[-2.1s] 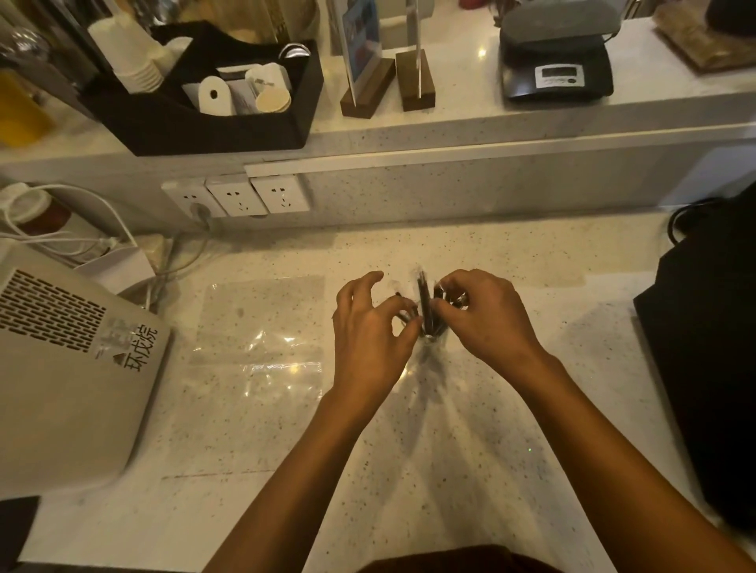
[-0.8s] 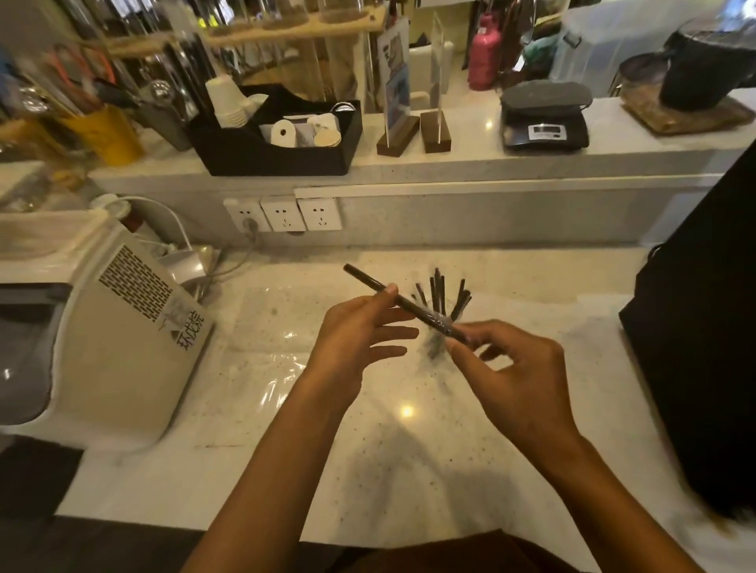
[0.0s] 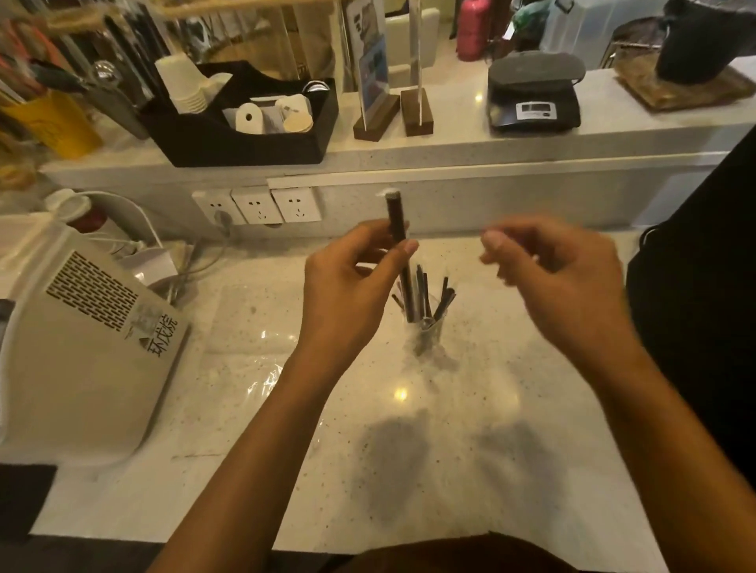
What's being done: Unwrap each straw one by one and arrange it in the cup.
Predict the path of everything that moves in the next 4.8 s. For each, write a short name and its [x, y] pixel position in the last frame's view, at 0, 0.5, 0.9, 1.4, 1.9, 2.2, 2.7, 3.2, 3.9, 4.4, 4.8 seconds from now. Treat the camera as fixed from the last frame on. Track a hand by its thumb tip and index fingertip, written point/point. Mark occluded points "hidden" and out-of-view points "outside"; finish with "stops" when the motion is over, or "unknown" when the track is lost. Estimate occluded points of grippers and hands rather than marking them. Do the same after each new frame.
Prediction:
thick black wrapped straw: [402, 255] [438, 248] [429, 284] [421, 314] [422, 319] [422, 319] [422, 319] hidden hidden hidden hidden
left hand: [406, 243]/[404, 218] [448, 231]/[447, 217] [440, 269]/[429, 255] [394, 306]/[382, 285] [407, 305]/[392, 290] [403, 304]/[390, 292] [403, 303]/[393, 294] [400, 298]/[400, 298] stops
right hand: [490, 238]/[482, 227] [448, 190]/[445, 179] [437, 249]/[435, 239] [422, 303]/[422, 300] [462, 304]/[464, 288] [445, 295]/[441, 290] [452, 291]/[449, 292] [462, 297]/[455, 292] [459, 291]/[456, 289] [475, 280]/[470, 274] [486, 274]/[481, 269]

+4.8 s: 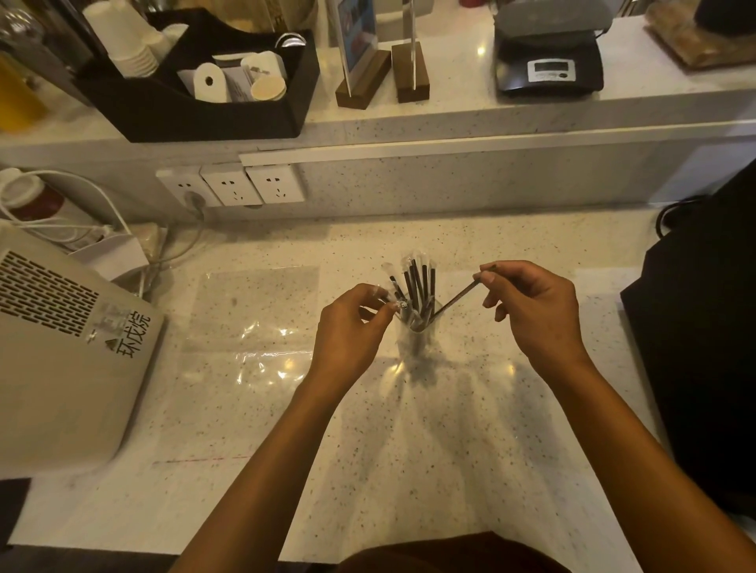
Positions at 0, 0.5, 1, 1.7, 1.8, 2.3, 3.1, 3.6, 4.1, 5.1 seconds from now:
thin black wrapped straw: [446, 306] [529, 276] [535, 291] [472, 335] [475, 332] [484, 335] [480, 337] [483, 336] [467, 338] [470, 328]
left hand: [392, 300]/[389, 294] [407, 316]/[389, 282] [439, 331]/[433, 314] [406, 386]/[413, 388] [410, 389]/[415, 393] [434, 403]/[444, 397] [436, 398]/[446, 401] [435, 395]/[444, 396] [409, 384]/[416, 384] [415, 371]/[417, 372]
right hand: [489, 274]/[483, 268] [605, 252]/[597, 242] [624, 260]/[620, 255] [546, 278]/[541, 260] [549, 271]/[539, 256] [547, 267]/[538, 245] [542, 265]/[537, 244] [545, 272]/[537, 250] [561, 258]/[512, 289] [558, 265]/[520, 275]

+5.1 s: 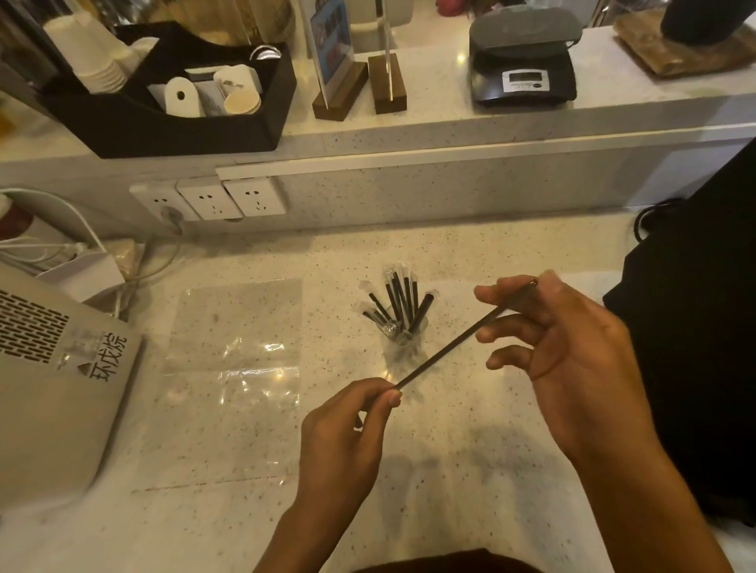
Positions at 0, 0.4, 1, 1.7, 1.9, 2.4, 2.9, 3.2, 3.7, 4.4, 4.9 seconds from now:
thin black wrapped straw: [451, 345] [538, 268] [410, 323] hidden hidden hidden hidden hidden hidden hidden hidden
thin black wrapped straw: hidden hidden hidden hidden hidden hidden hidden hidden [391, 290] [410, 264] [367, 229]
left hand: [398, 389]/[401, 390] [363, 352]/[364, 344] [377, 310]/[380, 303] [370, 268]/[358, 278] [366, 282]/[360, 282] [362, 290]/[373, 306] [400, 294]/[402, 278] [399, 285]/[400, 283] [391, 260]/[390, 257] [393, 271]/[384, 250] [345, 186]/[348, 174]
right hand: [536, 281]/[499, 290] [611, 226]/[574, 233] [421, 310]/[422, 293] [407, 328]/[413, 321] [411, 331]/[414, 324] [443, 275]/[438, 275] [396, 286]/[402, 267] [403, 277]/[407, 272] [400, 285]/[408, 277] [408, 257]/[402, 255] [384, 257]/[382, 249]

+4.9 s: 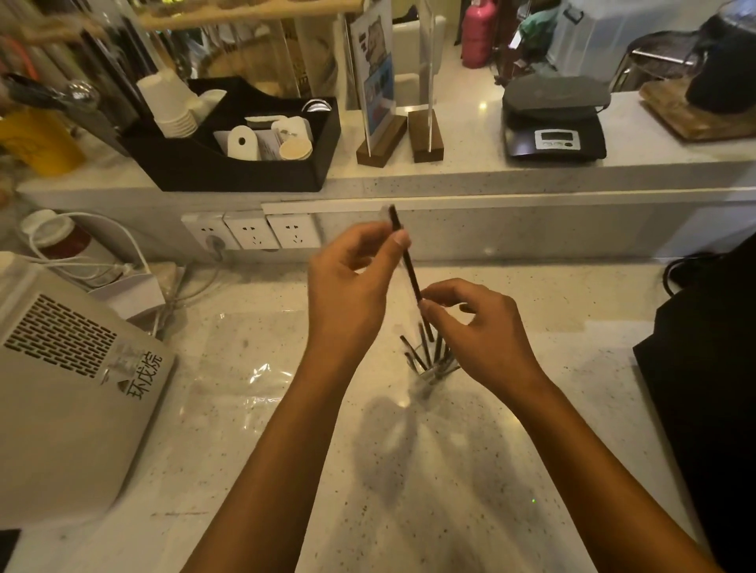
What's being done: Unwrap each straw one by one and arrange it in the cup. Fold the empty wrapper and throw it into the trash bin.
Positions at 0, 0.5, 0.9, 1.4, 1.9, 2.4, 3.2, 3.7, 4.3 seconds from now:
thin black wrapped straw: [412, 274] [390, 336] [387, 361] [480, 350] [437, 353] [437, 356] hidden hidden hidden
clear cup of black straws: [428, 377] [428, 377] [428, 377] [428, 377] [428, 377] [428, 377] [450, 351] [487, 318] [479, 325]
left hand: [398, 236]/[401, 225] [365, 264]/[374, 260] [335, 286]/[349, 283] [344, 361]/[359, 354] [393, 367]/[380, 337] [442, 395]/[411, 342] [462, 355]/[454, 331] [493, 317]/[482, 296] [417, 367]/[386, 334]
right hand: [424, 300]/[422, 291] [406, 400]/[392, 397] [423, 425]/[418, 422] [552, 331]/[528, 333] [439, 337]/[437, 333] [417, 390]/[468, 317] [428, 345]/[450, 317] [469, 306]/[489, 292] [488, 354]/[508, 355]

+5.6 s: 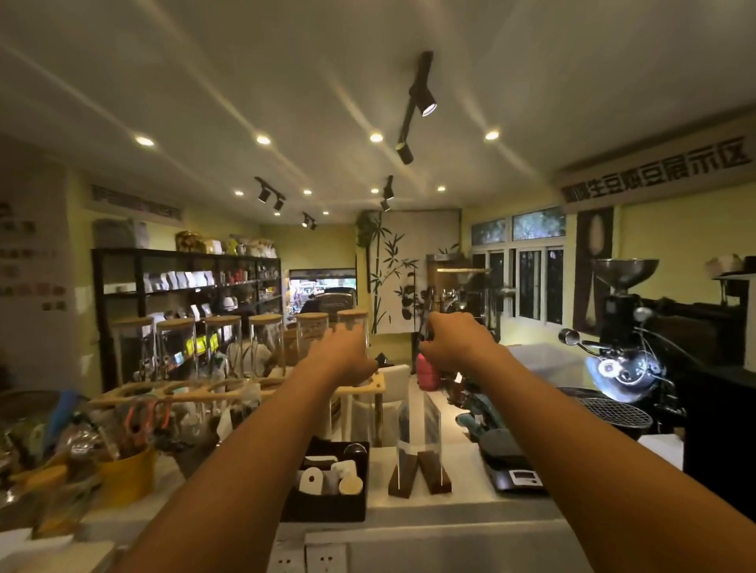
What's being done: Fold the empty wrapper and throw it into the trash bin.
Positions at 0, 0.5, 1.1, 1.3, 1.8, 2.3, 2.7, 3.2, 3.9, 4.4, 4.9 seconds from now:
left hand: [376, 365]/[363, 331] [394, 375]/[383, 348] outside outside outside outside outside outside outside outside outside
right hand: [423, 345]/[429, 335] [397, 368]/[401, 353] outside outside outside outside outside outside outside outside outside

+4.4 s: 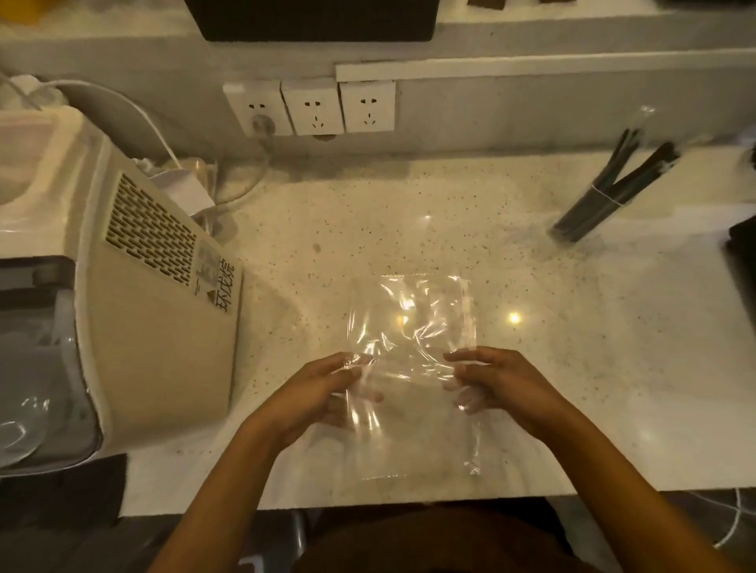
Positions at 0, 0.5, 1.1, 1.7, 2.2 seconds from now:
clear plastic wrapper bag: [413, 375] [487, 438] outside outside outside
left hand: [360, 366]/[374, 356] [429, 413]/[448, 389] outside outside [669, 538]/[678, 510]
right hand: [460, 368]/[447, 357] [561, 460]/[542, 436] outside outside outside

